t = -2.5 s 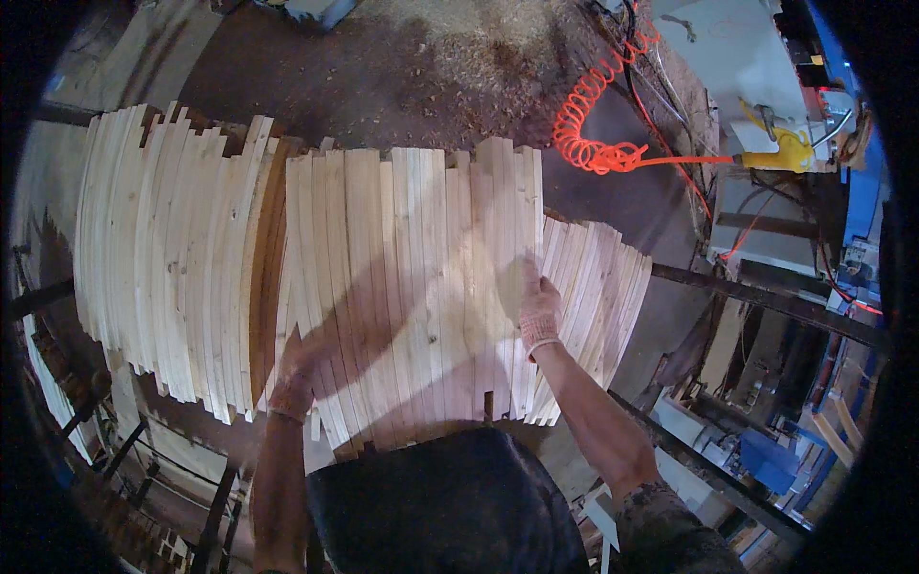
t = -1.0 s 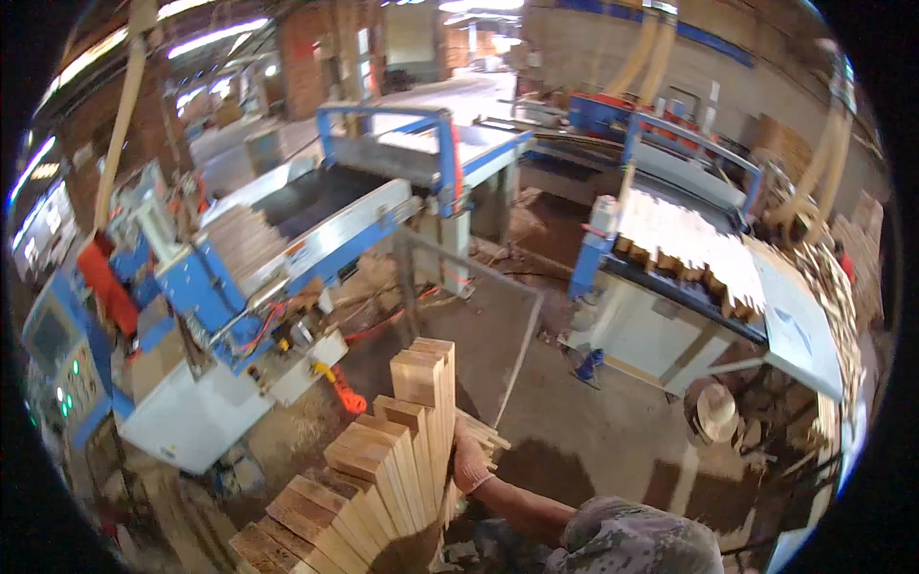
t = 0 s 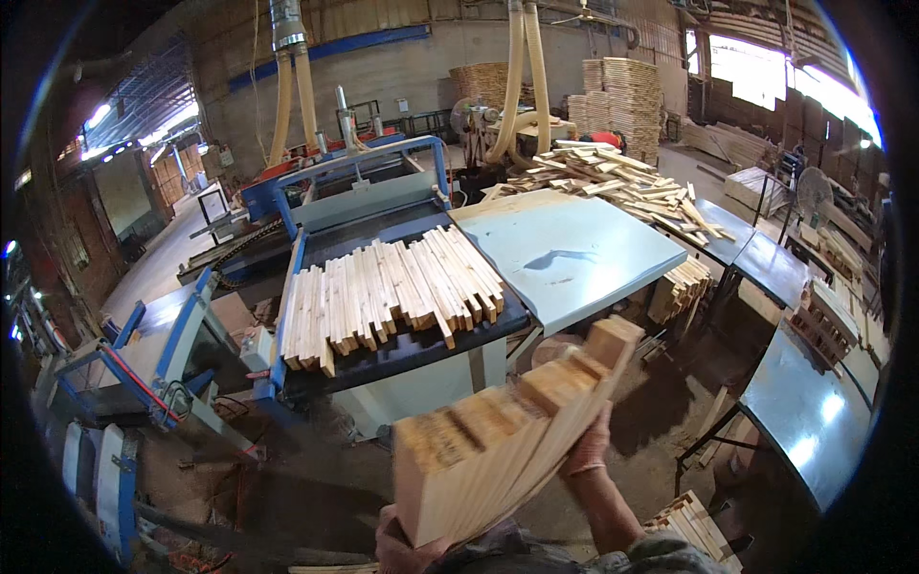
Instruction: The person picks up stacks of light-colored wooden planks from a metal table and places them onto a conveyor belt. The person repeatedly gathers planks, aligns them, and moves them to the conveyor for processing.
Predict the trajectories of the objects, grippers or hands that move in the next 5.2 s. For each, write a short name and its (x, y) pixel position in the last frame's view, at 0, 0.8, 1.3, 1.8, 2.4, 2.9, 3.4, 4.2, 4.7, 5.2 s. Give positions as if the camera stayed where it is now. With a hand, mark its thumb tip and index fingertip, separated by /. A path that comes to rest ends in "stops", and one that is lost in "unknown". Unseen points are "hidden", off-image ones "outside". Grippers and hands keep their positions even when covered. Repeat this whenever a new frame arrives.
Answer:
bundle of light wooden planks: (510, 438) (597, 239) (575, 254) (558, 255) (559, 258) (560, 246) stops
left hand: (446, 536)/(412, 499) (565, 277)/(554, 277) (549, 257)/(543, 268) (532, 252)/(513, 271) (477, 269)/(459, 253) (396, 298)/(363, 289) (269, 351)/(237, 346) (425, 462)/(421, 473) (438, 458)/(435, 469) (452, 422)/(447, 431)
right hand: (612, 401)/(583, 393) (680, 226)/(676, 234) (607, 233)/(621, 240) (582, 234)/(597, 233) (582, 233)/(595, 231) (574, 232)/(581, 217) (504, 272)/(511, 268) (509, 280)/(515, 270) (509, 291)/(514, 276) (504, 288)/(508, 275)

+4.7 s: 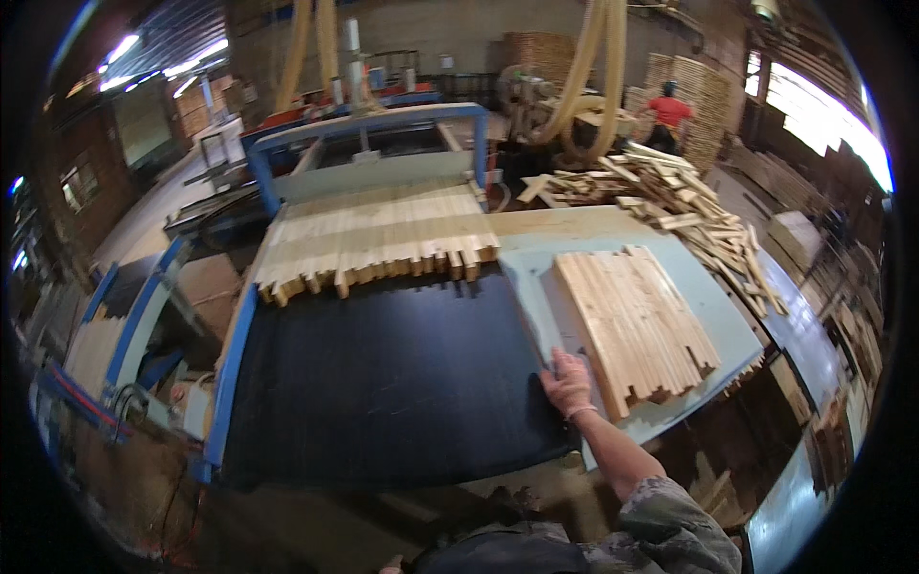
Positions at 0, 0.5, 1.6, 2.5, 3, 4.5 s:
bundle of light wooden planks: (635, 327) (635, 327) (635, 327) (635, 327) (611, 326) (298, 391)
left hand: (408, 536)/(404, 541) (433, 501)/(425, 505) (431, 537)/(424, 540) (425, 512)/(437, 513) (572, 430)/(555, 403) (316, 521)/(292, 507)
right hand: (543, 373)/(554, 350) (536, 371)/(547, 348) (539, 371)/(549, 349) (538, 359)/(549, 335) (664, 304)/(677, 293) (369, 352)/(376, 361)

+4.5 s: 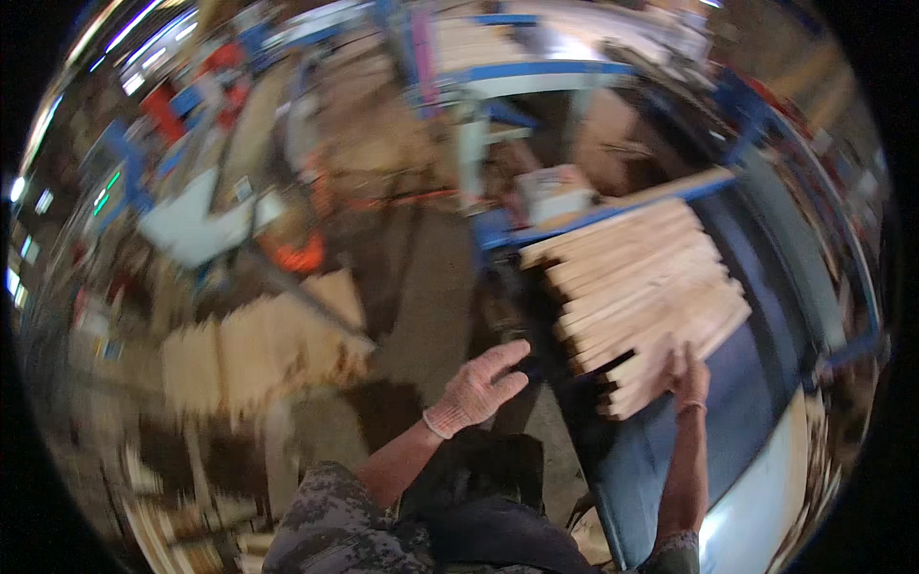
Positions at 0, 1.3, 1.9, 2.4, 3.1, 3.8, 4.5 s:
bundle of light wooden planks: hidden (321, 331) (321, 331) (321, 331) (321, 331) (322, 337) (332, 365)
left hand: (522, 383)/(522, 348) (321, 476)/(322, 475) (303, 399)/(302, 403) (297, 380)/(295, 384) (306, 370)/(290, 373) (307, 387)/(294, 385) (299, 389)/(303, 395)
right hand: (690, 351)/(679, 358) (372, 450)/(388, 443) (368, 403)/(388, 390) (365, 368)/(380, 364) (361, 372)/(382, 364) (362, 384)/(378, 376) (386, 372)/(391, 366)

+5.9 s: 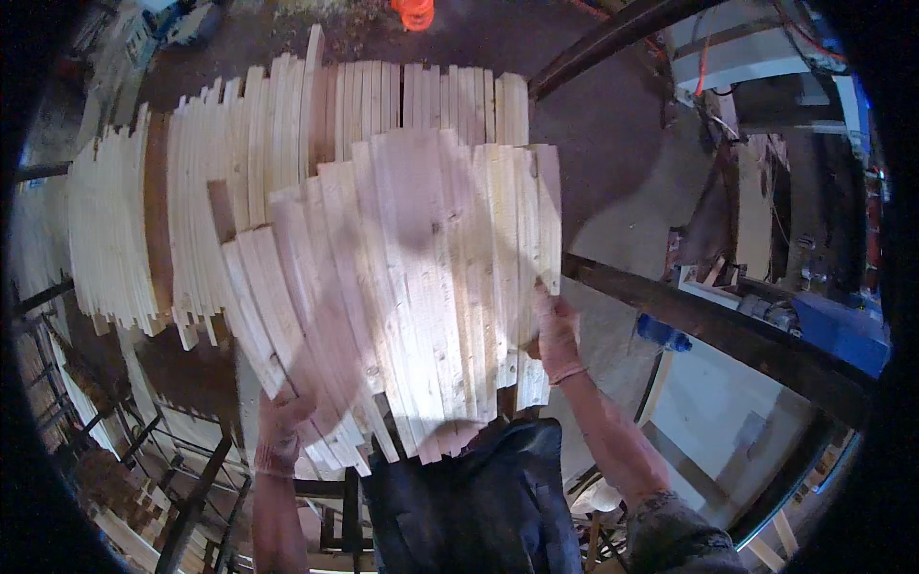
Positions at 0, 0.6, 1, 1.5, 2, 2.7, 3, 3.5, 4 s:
bundle of light wooden planks: (405, 294) (335, 416) outside (783, 497) (714, 562) (730, 519) (745, 490) stops
left hand: (309, 399)/(296, 365) (298, 553)/(246, 524) outside/(299, 568) outside/(733, 540) (721, 558)/(730, 543) (756, 490)/(756, 472) (774, 465)/(782, 442) (779, 436)/(798, 417) (798, 377)/(811, 356)
right hand: (537, 287)/(527, 297) (563, 360)/(541, 348) (768, 524)/(751, 497) (743, 548)/(742, 533) outside (696, 542)/(687, 539) (721, 514)/(712, 514) (741, 509)/(723, 512) (734, 512)/(726, 505)

